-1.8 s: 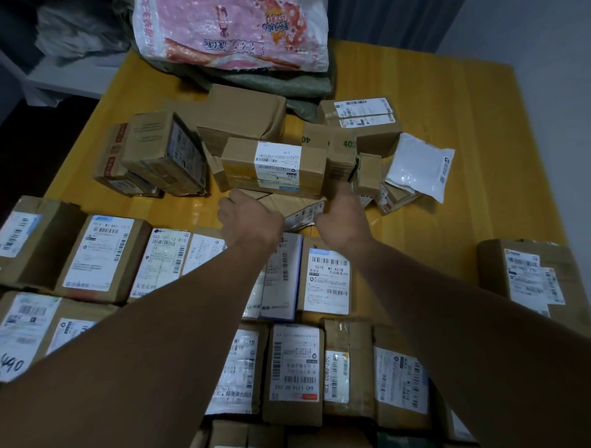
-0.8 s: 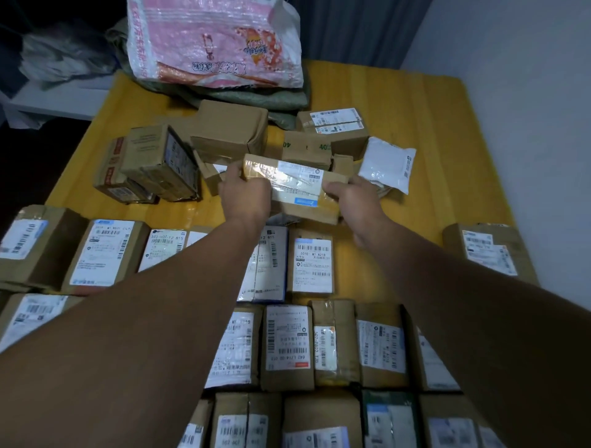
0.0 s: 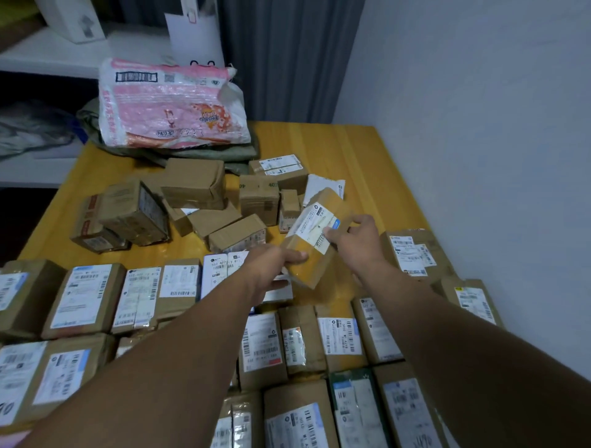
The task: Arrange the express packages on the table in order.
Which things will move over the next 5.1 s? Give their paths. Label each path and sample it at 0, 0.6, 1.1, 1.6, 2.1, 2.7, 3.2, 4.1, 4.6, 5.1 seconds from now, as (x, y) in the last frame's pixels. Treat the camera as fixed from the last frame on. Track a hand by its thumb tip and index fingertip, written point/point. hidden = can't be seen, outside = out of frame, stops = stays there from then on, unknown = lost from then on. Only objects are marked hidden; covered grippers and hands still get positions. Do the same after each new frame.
long cardboard box with white and blue label: (316, 236) (338, 225) (356, 233) (363, 234) (365, 255) (369, 258) (371, 257) (374, 253) stops
left hand: (308, 259)/(298, 255) (358, 259)/(348, 253) (373, 246)/(350, 237) (377, 255)/(367, 254) (371, 264)/(356, 256) (386, 267)/(375, 259) (391, 268)/(379, 260) (327, 248)/(314, 244) (252, 234)/(241, 232) (200, 215)/(177, 207)
right hand: (328, 231)/(348, 220) (345, 244)/(356, 227) (367, 243)/(370, 228) (364, 244)/(375, 241) (378, 266)/(390, 257) (402, 266)/(400, 266) (396, 268)/(399, 267) (358, 251)/(361, 250) (294, 246)/(298, 244) (239, 212)/(239, 193)

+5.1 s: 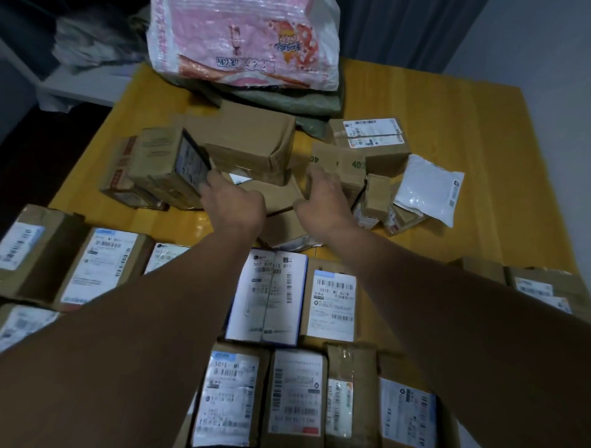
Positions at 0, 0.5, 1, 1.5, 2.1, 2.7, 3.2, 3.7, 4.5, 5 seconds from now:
thick cardboard box with large yellow-cornered label: (251, 141) (252, 136) (251, 149) (309, 225) (410, 342) (414, 406) (405, 382) (394, 369) (420, 296) (376, 287)
left hand: (246, 196)/(218, 176) (226, 156)/(220, 145) (227, 158)/(215, 167) (256, 234)/(271, 245) (367, 425)/(368, 390) outside outside outside/(394, 426) (339, 346)/(328, 331) (339, 321)/(336, 295)
right hand: (299, 201)/(304, 172) (272, 181)/(272, 143) (262, 184)/(273, 160) (343, 248)/(355, 239) outside/(561, 384) outside outside outside/(528, 381) (450, 314)/(443, 311) (403, 292)/(400, 300)

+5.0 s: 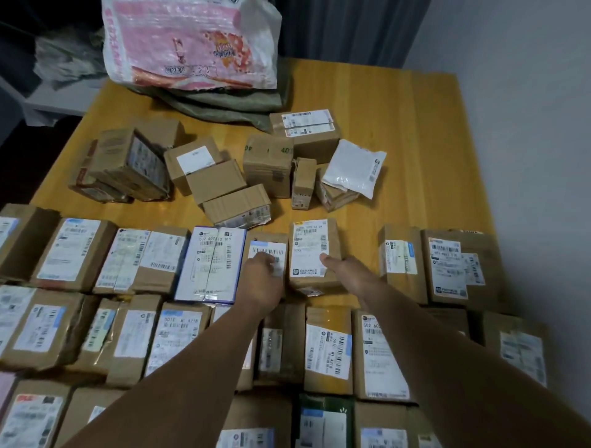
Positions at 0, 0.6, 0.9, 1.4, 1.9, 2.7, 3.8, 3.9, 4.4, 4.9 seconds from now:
thick cardboard box with large yellow-cornered label: (314, 255) (315, 265) (313, 267) stops
small narrow cardboard box: (303, 183) (303, 183) (303, 183) (303, 183) (305, 176) (314, 190) (334, 259) (331, 258) (357, 260) (382, 260)
left hand: (272, 280)/(272, 261) (273, 281)/(273, 260) (276, 280)/(275, 264) (288, 271)/(290, 269) (303, 250)/(294, 254) (292, 244)/(287, 245) (305, 253)/(280, 234) (304, 258)/(285, 243) (357, 282)/(346, 248) (365, 259)/(347, 238)
right hand: (321, 252)/(328, 262) (326, 276)/(332, 271) (325, 280)/(326, 277) (332, 257)/(337, 258) (302, 206)/(296, 173) (333, 199)/(330, 165) (352, 292)/(369, 274) (356, 297)/(380, 273) (391, 247)/(384, 260) (388, 265)/(384, 257)

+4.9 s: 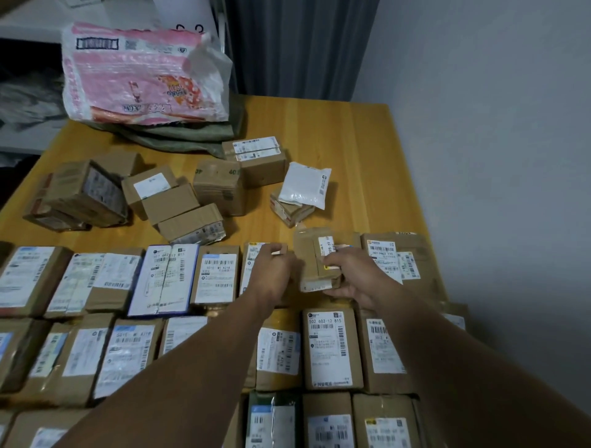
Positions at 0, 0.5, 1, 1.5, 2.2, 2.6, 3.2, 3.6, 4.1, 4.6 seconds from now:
small narrow cardboard box: (317, 260) (320, 267) (314, 250) (310, 258) (309, 269) (309, 277) (307, 282) stops
left hand: (298, 258)/(284, 243) (308, 273)/(303, 263) (330, 281)/(302, 259) (323, 290)/(319, 266) (279, 276)/(270, 270) (289, 279)/(272, 272) (279, 258)/(270, 257) (288, 267)/(277, 258) (283, 263)/(276, 257) (291, 242)/(273, 227)
right hand: (318, 262)/(317, 256) (330, 249)/(343, 237) (313, 249)/(319, 253) (311, 266)/(312, 267) (300, 280)/(328, 268) (306, 293)/(311, 282) (309, 260)/(316, 252) (311, 213)/(321, 211) (316, 204)/(311, 203) (329, 195)/(327, 195)

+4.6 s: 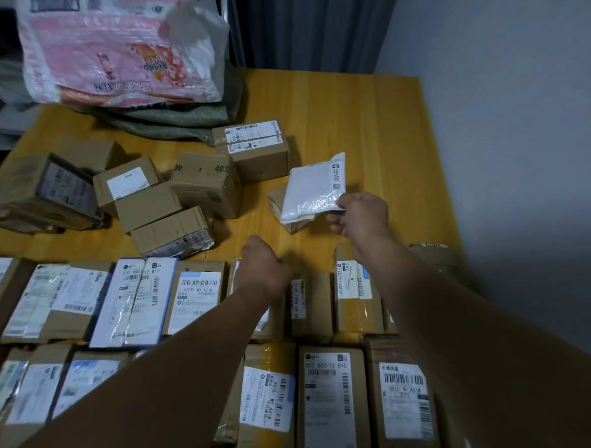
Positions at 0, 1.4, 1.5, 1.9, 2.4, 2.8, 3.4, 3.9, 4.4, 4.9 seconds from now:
white padded mailer: (314, 189) (326, 235) (331, 234) (370, 209) (387, 214) (402, 214) (414, 216) stops
small cardboard box with red-printed tape: (287, 208) (287, 208) (287, 208) (287, 208) (287, 208) (287, 208) (287, 208) (308, 192) (320, 191) (330, 187)
left hand: (290, 260)/(268, 239) (301, 236)/(309, 222) (309, 226)/(319, 212) (327, 220)/(316, 200) (362, 246)/(354, 231) (355, 248)/(351, 231) (335, 232)/(329, 210) (306, 211)/(281, 176) (307, 187)/(311, 195) (304, 192)/(326, 201)
right hand: (341, 201)/(338, 200) (355, 238)/(369, 194) (352, 237)/(352, 186) (411, 219)/(397, 210) (412, 227)/(403, 213) (389, 240)/(383, 245) (385, 223)/(395, 223) (351, 230)/(346, 228) (347, 205)/(339, 209) (342, 184)/(340, 185)

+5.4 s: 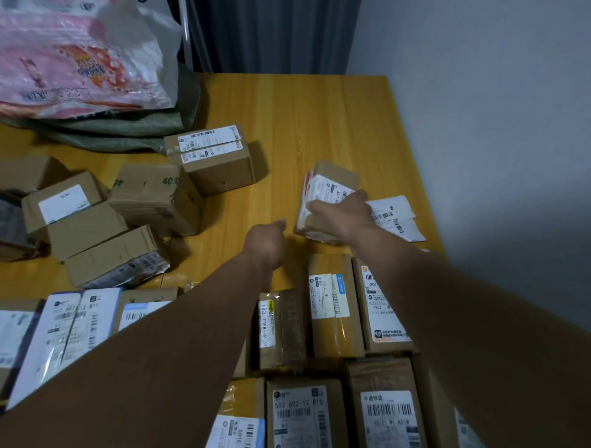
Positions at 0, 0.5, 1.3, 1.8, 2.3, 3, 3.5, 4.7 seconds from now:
small cardboard box with red-printed tape: (327, 200) (331, 214) (337, 215) (333, 209) stops
cardboard box with split white label: (211, 158) (211, 158) (211, 158) (211, 158) (206, 150) (230, 157) (245, 192) (282, 223)
left hand: (286, 227)/(286, 236) (326, 246)/(317, 244) (248, 246)/(238, 235) (150, 198)/(146, 188) (170, 174)/(149, 161) (170, 176)/(156, 167) (170, 175)/(153, 167) (176, 203)/(159, 177)
right hand: (306, 205)/(346, 198) (313, 227)/(356, 214) (294, 225)/(319, 206) (210, 213)/(234, 195) (198, 177)/(204, 162) (196, 174)/(217, 151) (222, 202)/(240, 175) (253, 254)/(266, 207)

